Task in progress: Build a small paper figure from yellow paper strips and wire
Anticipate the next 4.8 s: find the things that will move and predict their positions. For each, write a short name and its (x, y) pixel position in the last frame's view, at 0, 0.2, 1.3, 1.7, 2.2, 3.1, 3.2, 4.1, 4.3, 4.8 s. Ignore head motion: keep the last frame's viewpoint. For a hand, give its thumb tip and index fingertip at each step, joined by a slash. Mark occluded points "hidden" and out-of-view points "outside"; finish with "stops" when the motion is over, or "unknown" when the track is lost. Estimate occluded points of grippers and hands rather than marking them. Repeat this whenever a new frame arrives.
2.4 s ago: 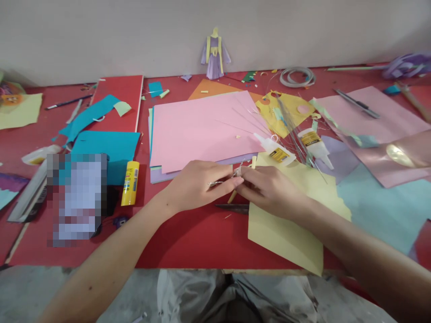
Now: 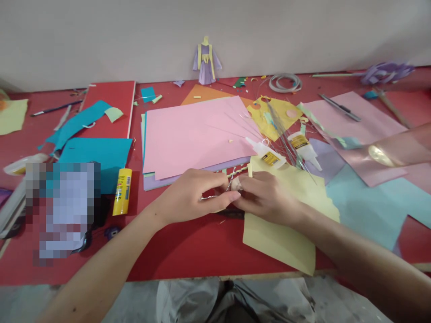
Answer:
wire figure frame with yellow paper limbs: (232, 178) (233, 176) (230, 173) (230, 174) (230, 175) (233, 175) (232, 176) (231, 178) (238, 178) (234, 188)
left hand: (237, 195)/(219, 204) (237, 193)/(222, 201) (231, 184)/(222, 190) (233, 185)/(221, 196) (235, 188)/(221, 200) (239, 186)/(221, 201) (239, 185)/(221, 201) (238, 189)/(222, 201) (238, 188)/(236, 210) (233, 188)/(224, 196)
right hand: (231, 190)/(238, 198) (231, 189)/(239, 197) (235, 173)/(241, 186) (237, 174)/(241, 185) (234, 177)/(236, 184) (234, 178)/(238, 186) (234, 178)/(241, 188) (234, 180)/(236, 183) (240, 184)/(239, 184) (239, 180)/(240, 183)

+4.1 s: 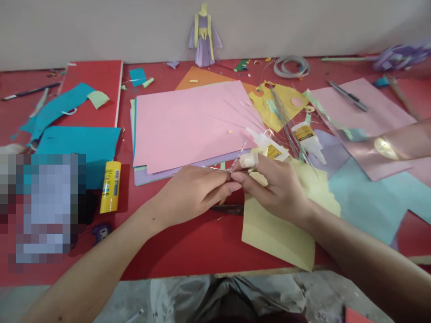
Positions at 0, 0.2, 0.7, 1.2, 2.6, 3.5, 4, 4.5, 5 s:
wire figure frame with yellow paper limbs: (230, 173) (239, 173) (234, 184) (230, 164) (229, 153) (228, 161) (204, 133) (194, 127) (199, 128)
small rolled yellow paper tube: (226, 195) (226, 195) (226, 195) (226, 195) (226, 195) (226, 195) (224, 199) (222, 183) (252, 148)
left hand: (239, 186)/(221, 198) (239, 185)/(236, 209) (233, 185)/(222, 193) (227, 169)/(224, 192) (228, 162)/(233, 154) (229, 164)/(228, 181) (205, 136)/(211, 150) (192, 132)/(205, 140) (197, 133)/(208, 143)
right hand: (234, 175)/(236, 179) (242, 180)/(241, 181) (241, 176)/(241, 179) (238, 170)/(235, 172) (245, 160)/(239, 169) (247, 154)/(242, 152) (228, 197)/(218, 198) (228, 185)/(217, 186) (256, 145)/(257, 140)

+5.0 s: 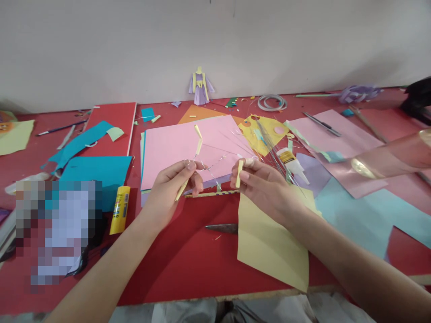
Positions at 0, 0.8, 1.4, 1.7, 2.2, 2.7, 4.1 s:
wire figure frame with yellow paper limbs: (196, 160) (210, 170) (211, 170) (211, 170) (212, 171) (215, 171) (211, 178)
small rolled yellow paper tube: (239, 174) (249, 163) (248, 163) (247, 164) (240, 171) (235, 178) (227, 191)
left hand: (195, 164)/(204, 171) (210, 175)/(215, 183) (209, 176)/(216, 184) (209, 175)/(216, 182) (210, 176)/(216, 182) (212, 179)/(217, 181) (217, 185)/(218, 192)
right hand: (240, 172)/(241, 169) (246, 164)/(253, 162) (248, 161)/(252, 163) (248, 161)/(252, 164) (238, 171)/(243, 168) (234, 179)/(234, 176) (223, 192)/(223, 197)

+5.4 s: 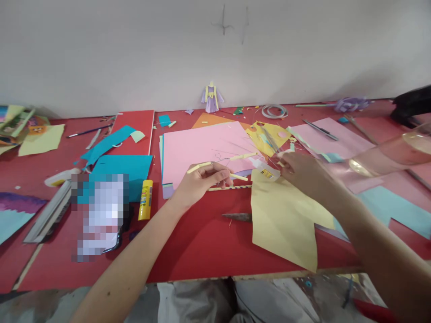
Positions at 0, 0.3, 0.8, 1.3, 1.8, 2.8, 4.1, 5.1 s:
wire figure frame with yellow paper limbs: (220, 167) (217, 164) (205, 154) (223, 170) (229, 169) (229, 166) (232, 174) (247, 190)
small rolled yellow paper tube: (239, 177) (238, 175) (226, 159) (236, 185) (241, 188) (238, 187) hidden hidden
small rolled yellow paper tube: hidden (281, 154) (252, 164) (240, 170) (243, 173) (236, 175) hidden hidden
left hand: (230, 171)/(231, 175) (228, 169)/(230, 174) (215, 157)/(219, 157) (231, 171)/(235, 169) (233, 178)/(242, 176) (232, 173)/(235, 173) (236, 179)/(237, 180) (236, 189)/(244, 179)

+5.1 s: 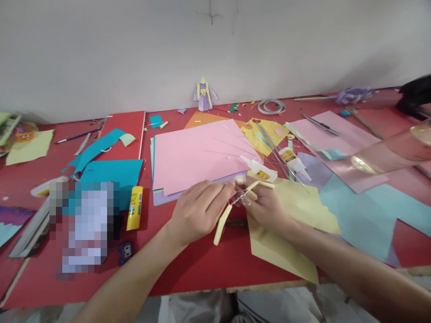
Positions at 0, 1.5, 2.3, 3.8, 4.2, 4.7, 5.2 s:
wire figure frame with yellow paper limbs: (240, 196) (219, 184) (214, 182) (236, 202) (229, 195) (217, 191) (218, 181)
small rolled yellow paper tube: hidden hidden (221, 210) (245, 235) (235, 226) (208, 217) (210, 210)
small rolled yellow paper tube: hidden (226, 185) (227, 171) hidden hidden (232, 186) (235, 185)
pale yellow paper sheet with cut edges: (288, 227) (288, 227) (288, 227) (285, 229) (278, 231) (313, 227) (296, 252)
left hand: (227, 195)/(235, 185) (219, 175)/(225, 178) (211, 167)/(226, 172) (241, 194)/(257, 211) (228, 183)/(242, 204) (223, 183)/(209, 203) (229, 193)/(216, 194)
right hand: (234, 190)/(237, 200) (229, 189)/(238, 202) (243, 175)/(247, 191) (239, 181)/(239, 195) (239, 181)/(247, 192) (291, 156)/(276, 169) (267, 183)/(254, 189)

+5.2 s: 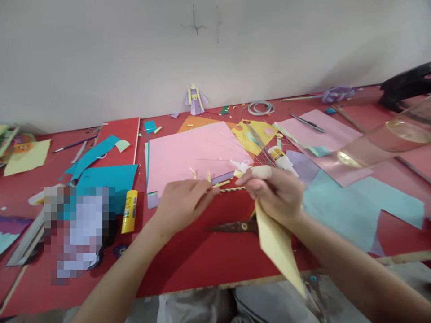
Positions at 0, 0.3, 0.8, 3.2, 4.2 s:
pale yellow paper sheet with cut edges: (278, 244) (269, 236) (254, 219) (233, 187) (221, 188)
large red-handled scissors: (245, 227) (245, 227) (245, 227) (308, 202) (334, 229)
left hand: (216, 192)/(206, 194) (244, 232)/(255, 234) (226, 210)/(245, 202) (200, 180)/(204, 163) (199, 207)/(190, 184)
right hand: (247, 180)/(237, 187) (227, 191)/(214, 206) (235, 164)/(234, 166) (272, 206)/(272, 213) (327, 239)/(285, 218)

